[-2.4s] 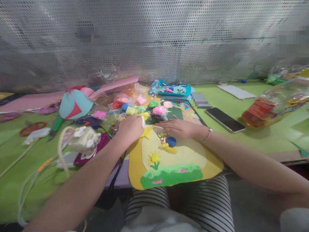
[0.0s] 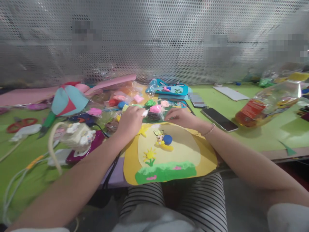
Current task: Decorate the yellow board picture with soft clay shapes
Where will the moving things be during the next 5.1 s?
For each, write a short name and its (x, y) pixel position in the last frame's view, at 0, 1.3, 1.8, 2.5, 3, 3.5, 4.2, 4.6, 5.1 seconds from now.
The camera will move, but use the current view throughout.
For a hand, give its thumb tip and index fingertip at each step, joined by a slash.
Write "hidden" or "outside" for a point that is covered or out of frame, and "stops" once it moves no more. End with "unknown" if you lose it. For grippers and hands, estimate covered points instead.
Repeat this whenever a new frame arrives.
bag of white clay: (145, 113) (136, 121) stops
left hand: (141, 117)/(145, 114) (157, 129)/(162, 126) stops
right hand: (168, 120)/(165, 122) (171, 125)/(167, 128) (172, 127)/(171, 129) (179, 128)/(178, 132) (176, 128)/(174, 130) (182, 129)/(179, 133) (175, 128)/(173, 130) (177, 125)/(168, 124) (177, 126)/(171, 130)

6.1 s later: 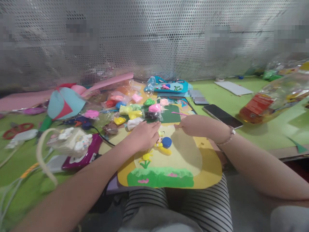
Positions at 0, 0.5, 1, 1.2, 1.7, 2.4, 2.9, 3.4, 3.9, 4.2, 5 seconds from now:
bag of white clay: (134, 123) (134, 123) (134, 123) (134, 123) (134, 123) (137, 120) (138, 118) (146, 119) (135, 120) (129, 121) (129, 121)
left hand: (157, 133)/(160, 126) (157, 133)/(160, 125) (157, 134)/(160, 126) (157, 133)/(160, 126) (157, 133)/(160, 125) (141, 121)/(146, 111) (136, 121)/(137, 122) (143, 122)/(145, 119) (138, 122)/(143, 117) (154, 129)/(159, 127) (155, 131)/(160, 132)
right hand: (188, 128)/(181, 132) (176, 128)/(173, 132) (182, 126)/(173, 129) (176, 128)/(173, 131) (182, 123)/(176, 126) (181, 110)/(172, 110) (184, 107)/(178, 105) (176, 121)/(173, 108) (178, 120)/(179, 109) (183, 119)/(186, 123) (177, 122)/(183, 124)

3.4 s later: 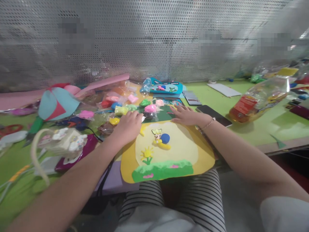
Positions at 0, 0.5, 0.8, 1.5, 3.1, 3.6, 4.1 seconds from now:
bag of white clay: (142, 119) (132, 120) (125, 121) stops
left hand: (139, 122)/(141, 119) (134, 122)/(139, 117) (150, 128)/(155, 127) (151, 130)/(155, 131) stops
right hand: (171, 121)/(168, 108) (174, 119)/(175, 109) (178, 118)/(180, 123) (172, 122)/(178, 124) unknown

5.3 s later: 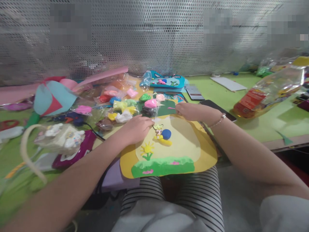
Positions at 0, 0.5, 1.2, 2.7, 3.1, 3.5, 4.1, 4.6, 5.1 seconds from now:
left hand: (149, 126)/(154, 126) (149, 126)/(154, 125) (149, 125)/(155, 125) (149, 126)/(155, 125) (142, 119)/(150, 115) (129, 117)/(131, 114) (129, 117)/(135, 114) (130, 118)/(134, 115) (130, 114)/(131, 102)
right hand: (182, 113)/(181, 116) (183, 112)/(180, 116) (182, 111)/(184, 113) (179, 112)/(183, 114) (193, 98)/(191, 100) (191, 99)/(186, 100) (187, 98)/(180, 99) (189, 97)/(182, 96) (189, 98)/(182, 97)

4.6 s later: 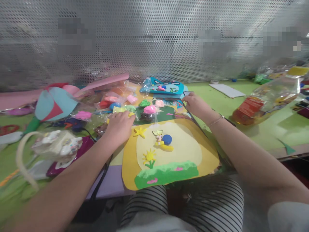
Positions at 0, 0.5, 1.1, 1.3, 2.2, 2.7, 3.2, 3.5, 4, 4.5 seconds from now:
bag of black clay: (148, 117) (148, 117) (148, 117) (146, 118) (144, 122) (145, 124) (144, 122) (143, 121) (139, 113) (142, 118)
left hand: (129, 124)/(133, 121) (129, 120)/(130, 108) (126, 122)/(130, 118) (126, 122)/(133, 116) (151, 128)/(147, 124) (152, 129)/(149, 125) (152, 127)/(150, 120) (151, 127)/(149, 119) (139, 118)/(136, 108) (140, 122)/(138, 111)
right hand: (188, 103)/(181, 102) (188, 104)/(181, 103) (173, 112)/(164, 111) (158, 117)/(144, 115) (156, 118)/(156, 121) (155, 119)/(153, 122) (158, 115)/(156, 119) (159, 112)/(159, 115) (155, 111)/(155, 110) (155, 106)/(167, 122)

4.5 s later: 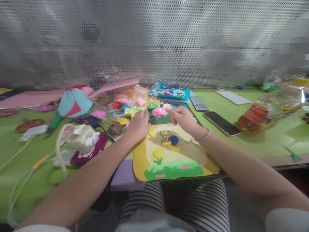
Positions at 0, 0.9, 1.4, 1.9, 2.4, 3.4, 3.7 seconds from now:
left hand: (149, 123)/(148, 112) (152, 111)/(162, 110) (141, 110)/(163, 114) (131, 111)/(154, 110) (133, 114)/(156, 112) (130, 110)/(153, 107) (123, 107)/(146, 102)
right hand: (166, 108)/(175, 123) (159, 119)/(158, 122) (152, 138)/(141, 128) (147, 145)/(140, 123) (149, 145)/(141, 124) (147, 150)/(139, 127) (148, 152)/(138, 129)

